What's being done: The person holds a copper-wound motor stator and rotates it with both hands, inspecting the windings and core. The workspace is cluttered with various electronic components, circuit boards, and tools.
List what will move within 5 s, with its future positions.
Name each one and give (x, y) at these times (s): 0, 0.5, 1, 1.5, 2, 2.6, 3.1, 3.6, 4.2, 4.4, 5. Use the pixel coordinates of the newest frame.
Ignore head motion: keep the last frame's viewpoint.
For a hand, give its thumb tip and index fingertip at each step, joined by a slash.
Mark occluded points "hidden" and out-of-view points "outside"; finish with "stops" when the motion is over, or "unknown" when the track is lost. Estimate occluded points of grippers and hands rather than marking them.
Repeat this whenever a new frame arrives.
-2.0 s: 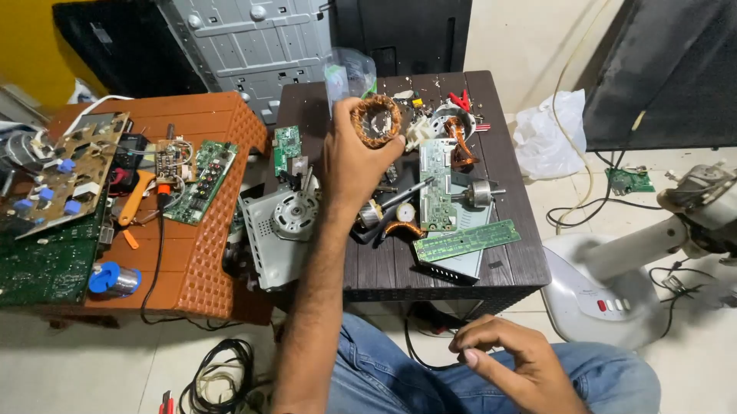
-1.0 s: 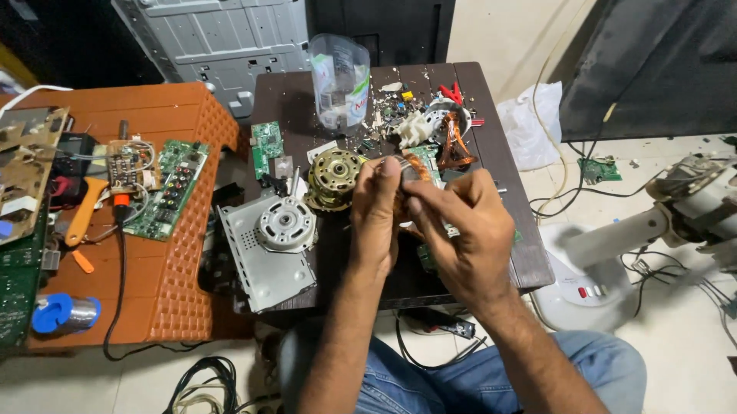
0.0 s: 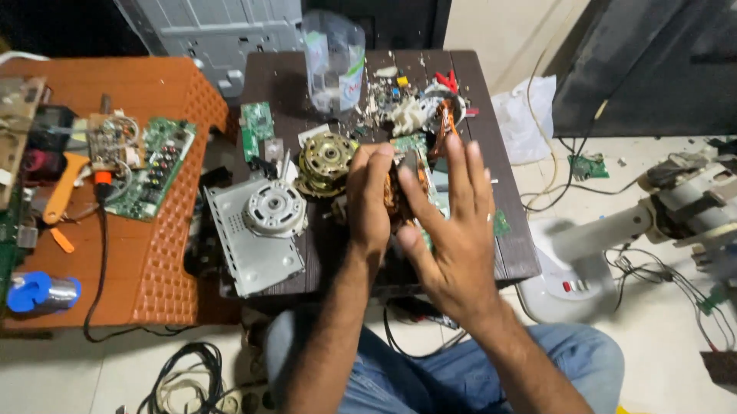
copper-wound motor stator: (405, 186) (405, 185) (401, 186) (398, 184) (394, 180) (394, 185) (395, 184) (395, 185) (392, 180) (392, 185) (385, 182)
small gray sandpaper piece: (408, 164) (407, 191) (402, 170) (398, 178) (392, 191) (396, 168) (399, 199) (395, 154) (396, 173) (398, 171) (394, 153)
left hand: (382, 155)/(396, 157) (383, 161)/(399, 166) (381, 155)/(393, 171) (376, 155)/(390, 172) (372, 157)/(397, 148) (371, 158)/(399, 158) (375, 159)/(401, 159) (372, 162)/(392, 162) (372, 157)/(394, 156) (367, 156)/(392, 155) (363, 161)/(387, 155)
right hand: (402, 231)/(401, 174) (407, 249)/(404, 201) (398, 234)/(399, 179) (392, 239)/(394, 189) (383, 253)/(386, 199) (386, 234)/(392, 179) (389, 261)/(397, 207) (387, 217)/(392, 165) (390, 231)/(395, 181) (390, 234)/(395, 181) (381, 217)/(390, 163)

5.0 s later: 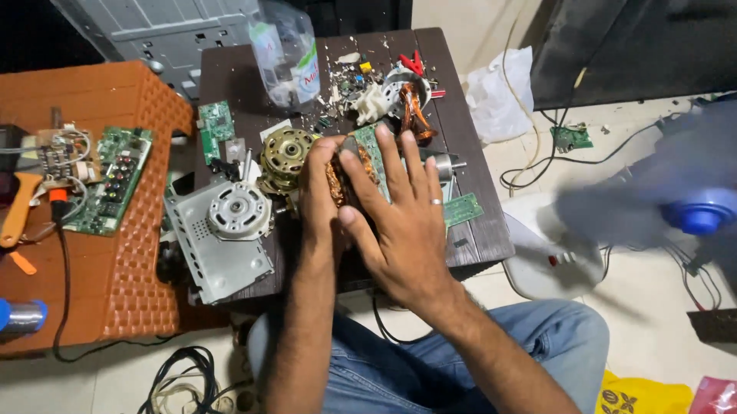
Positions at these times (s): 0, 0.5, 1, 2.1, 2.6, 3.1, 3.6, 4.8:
copper-wound motor stator: (349, 175) (344, 174) (351, 172) (354, 180) (358, 184) stops
small gray sandpaper piece: (349, 145) (354, 193) (342, 151) (354, 162) (357, 166) (357, 185) (365, 159) (360, 206)
left hand: (323, 155)/(350, 146) (315, 150)/(344, 147) (320, 149)/(347, 144) (334, 164)/(350, 157) (341, 167)/(356, 159) (339, 168)/(356, 157) (351, 168)/(361, 159) (340, 166)/(355, 155)
right hand: (342, 213)/(346, 156) (352, 258)/(352, 204) (334, 216)/(339, 160) (354, 218)/(348, 171) (361, 216)/(355, 176) (361, 236)/(353, 194) (369, 199)/(363, 160) (366, 257)/(357, 214)

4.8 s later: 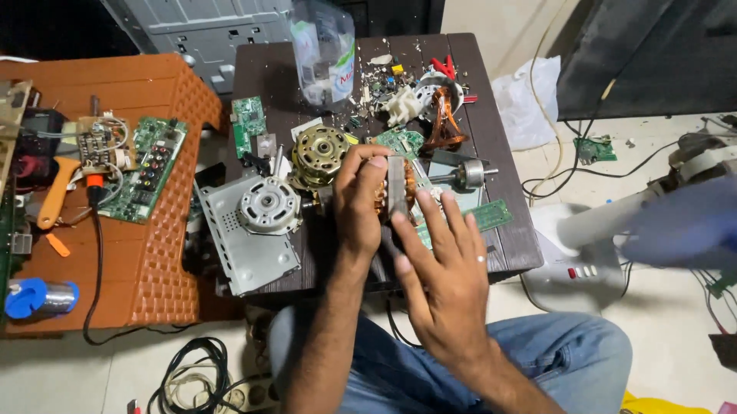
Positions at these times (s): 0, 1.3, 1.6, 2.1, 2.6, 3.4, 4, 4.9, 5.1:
small gray sandpaper piece: (397, 209) (398, 190) (403, 169) (405, 178) (404, 192) (400, 181) (399, 199) (397, 196) (408, 146)
right hand: (399, 261)/(394, 216) (402, 236)/(395, 196) (405, 219)/(402, 178) (406, 225)/(403, 184) (402, 244)/(399, 199) (400, 229)/(396, 189) (400, 250)/(396, 204) (396, 250)/(392, 204) (403, 199)/(403, 155)

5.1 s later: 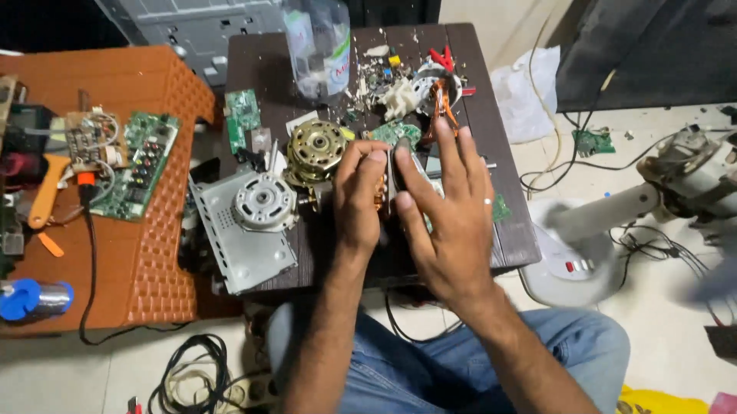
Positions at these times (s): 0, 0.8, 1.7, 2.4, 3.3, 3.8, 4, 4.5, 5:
copper-wound motor stator: (389, 178) (386, 188) (378, 193) (382, 200) (377, 195) (376, 191) (382, 193) (373, 193) (380, 199)
small gray sandpaper piece: (402, 144) (391, 196) (386, 169) (389, 174) (387, 166) (382, 210) (382, 159) (381, 216) (378, 169)
left hand: (376, 162)/(391, 155) (368, 171)/(383, 160) (363, 177)/(378, 161) (372, 185)/(384, 170) (367, 182)/(378, 163) (359, 181)/(371, 163) (364, 181)/(376, 162) (354, 181)/(370, 164) (359, 189)/(374, 171)
right hand: (399, 198)/(397, 153) (381, 265)/(390, 206) (373, 238)/(386, 177) (374, 243)/(386, 182) (376, 230)/(386, 172) (368, 283)/(380, 218) (365, 234)/(378, 170) (370, 285)/(377, 223) (368, 237)/(376, 178)

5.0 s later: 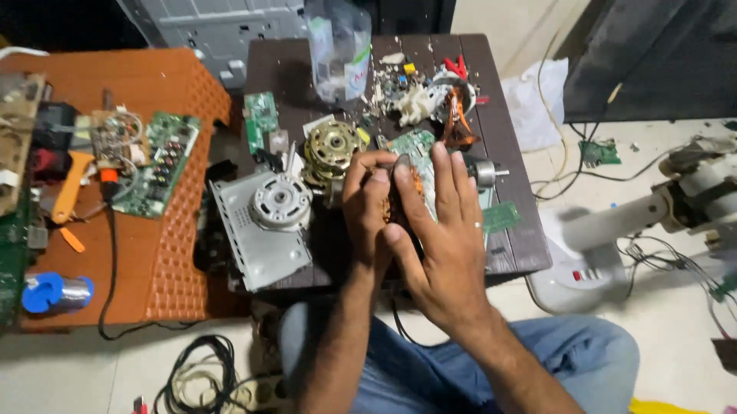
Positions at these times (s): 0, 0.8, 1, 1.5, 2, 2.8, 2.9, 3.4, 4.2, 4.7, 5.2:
small gray sandpaper piece: (402, 162) (400, 189) (403, 179) (404, 183) (407, 209) (406, 159) (408, 167) (398, 195) (404, 176) (404, 158) (410, 200)
right hand: (389, 230)/(400, 171) (389, 257)/(398, 198) (392, 246)/(402, 188) (390, 253)/(402, 195) (393, 274)/(405, 219) (393, 222)/(404, 166) (391, 237)/(403, 178) (388, 259)/(397, 205) (394, 241)/(404, 184) (394, 225)/(403, 166) (400, 265)/(406, 211)

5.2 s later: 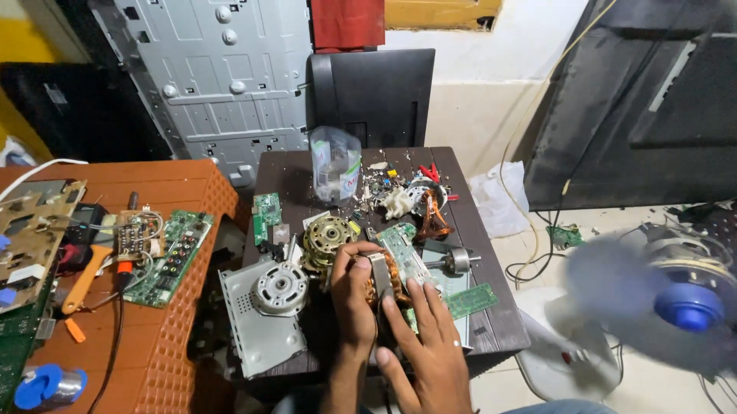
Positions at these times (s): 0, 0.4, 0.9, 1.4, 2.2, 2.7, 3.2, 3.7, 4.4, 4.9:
small gray sandpaper piece: (387, 293) (388, 297) (385, 263) (379, 272) (379, 286) (385, 289) (386, 258) (381, 289) (384, 271) (385, 299)
right hand: (381, 354)/(384, 303) (380, 355)/(384, 305) (377, 321)/(382, 271) (371, 333)/(378, 280) (371, 346)/(377, 292) (380, 344)/(384, 295) (380, 312)/(385, 265) (375, 349)/(378, 297) (377, 328)/(382, 279) (381, 354)/(384, 306)

